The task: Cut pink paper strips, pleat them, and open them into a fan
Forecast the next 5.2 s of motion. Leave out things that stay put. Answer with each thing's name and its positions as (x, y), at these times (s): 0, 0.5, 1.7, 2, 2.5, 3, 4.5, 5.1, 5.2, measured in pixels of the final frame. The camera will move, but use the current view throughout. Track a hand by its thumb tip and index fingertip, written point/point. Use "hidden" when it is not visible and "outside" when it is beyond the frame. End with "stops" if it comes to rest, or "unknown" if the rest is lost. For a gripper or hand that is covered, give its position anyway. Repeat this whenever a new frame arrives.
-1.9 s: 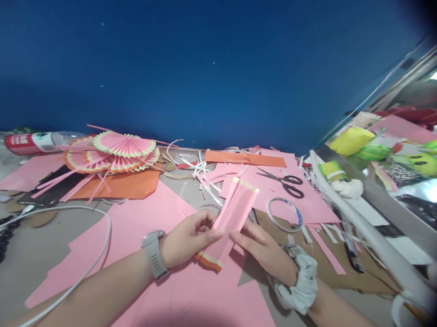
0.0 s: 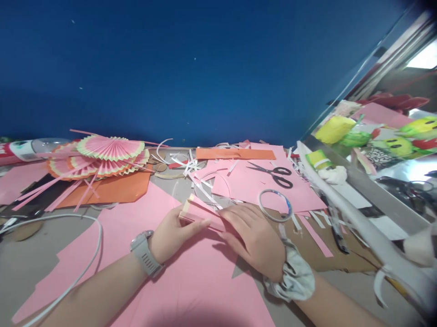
pleated pink paper with yellow and orange edges: (212, 218) (212, 220) (214, 222) (213, 221) (212, 221) (206, 218) (210, 217) (210, 227) (210, 231)
left hand: (212, 219)/(216, 222) (203, 210)/(200, 210) (206, 230)/(205, 233) (209, 229)/(206, 231) (201, 225)/(195, 230) (182, 217)/(180, 225) (197, 226)/(201, 222) (205, 231)/(203, 226) (206, 241)/(201, 227)
right hand: (222, 229)/(218, 215) (224, 226)/(218, 216) (221, 232)/(224, 231) (215, 230)/(217, 230) (226, 228)/(231, 228) (228, 227)/(233, 227) (224, 228)/(220, 227) (225, 229)/(220, 221) (222, 235)/(220, 222)

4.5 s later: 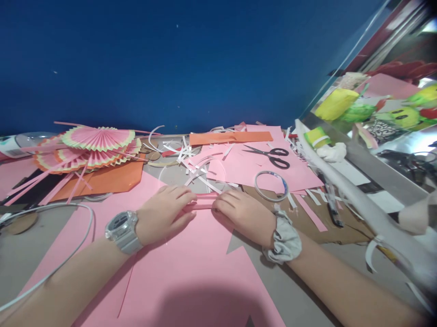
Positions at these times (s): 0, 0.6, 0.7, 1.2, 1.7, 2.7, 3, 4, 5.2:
pleated pink paper with yellow and orange edges: (204, 202) (204, 210) (204, 214) (203, 222) (211, 217) (231, 246) (229, 245) (227, 246) (230, 256)
left hand: (192, 210)/(195, 206) (198, 214)/(197, 210) (199, 223)/(196, 211) (200, 222)/(194, 230) (202, 207)/(202, 211) (206, 209)/(198, 225) (207, 210)/(198, 223) (208, 212)/(202, 224) (206, 214)/(197, 228)
right hand: (219, 210)/(215, 210) (219, 211)/(214, 204) (216, 217)/(215, 205) (217, 221)/(218, 221) (216, 215)/(219, 214) (213, 221)/(226, 233) (213, 220)/(227, 232) (212, 222)/(225, 234) (208, 225)/(220, 235)

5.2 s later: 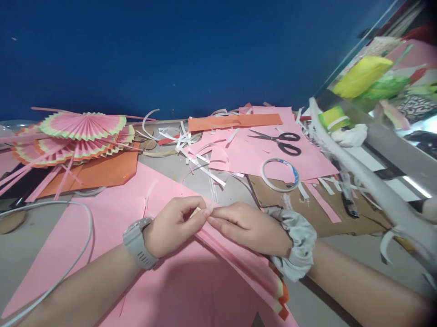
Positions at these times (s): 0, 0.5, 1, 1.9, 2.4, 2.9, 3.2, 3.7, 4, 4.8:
pleated pink paper with yellow and orange edges: (238, 255) (230, 240) (229, 239) (227, 241) (216, 227) (213, 224) (213, 225) (225, 244) (224, 237) (211, 206)
left hand: (209, 209)/(200, 224) (206, 203)/(201, 216) (205, 205)/(203, 214) (209, 209)/(204, 218) (197, 197)/(193, 207) (194, 200)/(192, 208) (194, 197)/(192, 205) (207, 203)/(197, 213) (204, 198)/(194, 208) (193, 193)/(194, 174)
right hand: (211, 220)/(225, 231) (212, 225)/(232, 230) (210, 220)/(230, 229) (213, 220)/(226, 233) (213, 219)/(226, 233) (215, 217)/(227, 232) (217, 215)/(236, 230) (213, 217)/(233, 226) (212, 213)/(232, 226) (221, 205)/(228, 211)

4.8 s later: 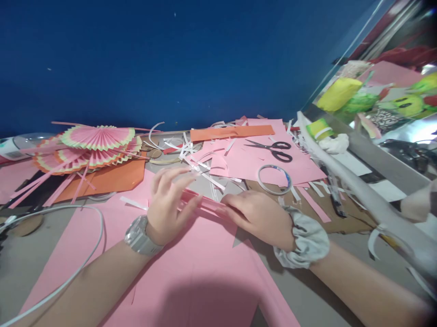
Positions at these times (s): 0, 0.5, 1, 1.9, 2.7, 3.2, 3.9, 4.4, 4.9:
pleated pink paper with yellow and orange edges: (214, 207) (212, 210) (215, 211) (218, 210) (219, 205) (220, 201) (224, 202) (223, 200) (225, 193)
left hand: (198, 195)/(199, 178) (204, 205)/(202, 206) (202, 208)/(200, 209) (200, 202)/(195, 210) (197, 201)/(194, 208) (195, 199)/(193, 206) (192, 199)/(192, 205) (191, 198)/(191, 205) (194, 193)/(191, 198)
right hand: (222, 206)/(228, 212) (223, 209)/(224, 207) (232, 207)/(225, 208) (236, 205)/(247, 215) (239, 195)/(242, 204) (242, 193)/(241, 195) (249, 193)/(248, 197) (252, 192)/(249, 192) (260, 177)/(259, 184)

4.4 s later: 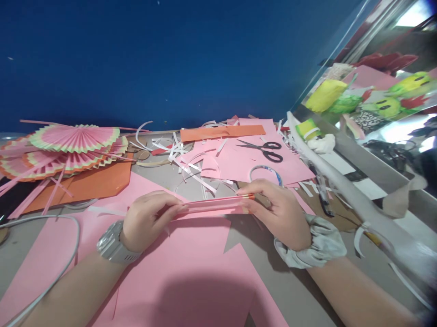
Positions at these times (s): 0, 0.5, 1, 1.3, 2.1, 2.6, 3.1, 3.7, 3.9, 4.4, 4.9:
pleated pink paper with yellow and orange edges: (214, 205) (216, 197) (216, 195) (208, 205) (203, 209) (198, 207) (198, 209) (202, 212) (201, 216) (200, 217) (197, 212)
left hand: (180, 204)/(180, 211) (183, 198)/(180, 204) (181, 193)/(186, 196) (184, 200)/(190, 203) (175, 185)/(174, 193) (169, 180)/(170, 187) (189, 201)/(182, 193) (210, 211)/(219, 228) (213, 215)/(224, 218) (205, 217)/(221, 223) (203, 212)/(218, 209)
right hand: (244, 196)/(240, 196) (251, 180)/(250, 187) (253, 173)/(252, 184) (232, 198)/(228, 194) (223, 206)/(230, 215) (224, 208)/(224, 213) (219, 210)/(217, 216) (220, 213)/(211, 210) (217, 217)/(207, 216) (214, 221)/(206, 220) (215, 220)/(202, 214)

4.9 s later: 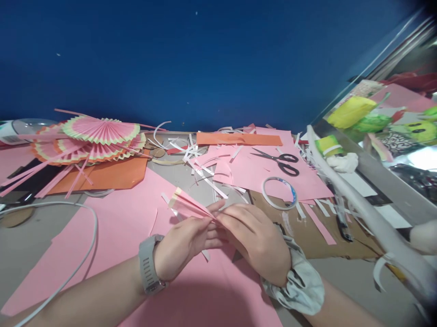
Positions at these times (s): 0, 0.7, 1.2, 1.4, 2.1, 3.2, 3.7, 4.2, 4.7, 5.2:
pleated pink paper with yellow and orange edges: (210, 215) (201, 208) (206, 227) (208, 212) (215, 215) (212, 222) (202, 205) (199, 202) (196, 200) (196, 199)
left hand: (216, 216)/(231, 215) (202, 202)/(213, 189) (217, 228)/(227, 205) (206, 208)/(213, 199) (216, 216)/(218, 196) (217, 220)/(223, 218) (207, 201)/(205, 201) (201, 195)/(201, 198) (198, 194)/(199, 198) (192, 192)/(190, 193)
right hand: (227, 226)/(215, 218) (221, 233)/(209, 209) (228, 225)/(225, 219) (232, 218)/(229, 218) (226, 228)/(217, 213) (219, 227)/(217, 230) (228, 219)/(221, 218) (231, 218)/(232, 218) (234, 218)/(237, 222) (235, 214)/(238, 221)

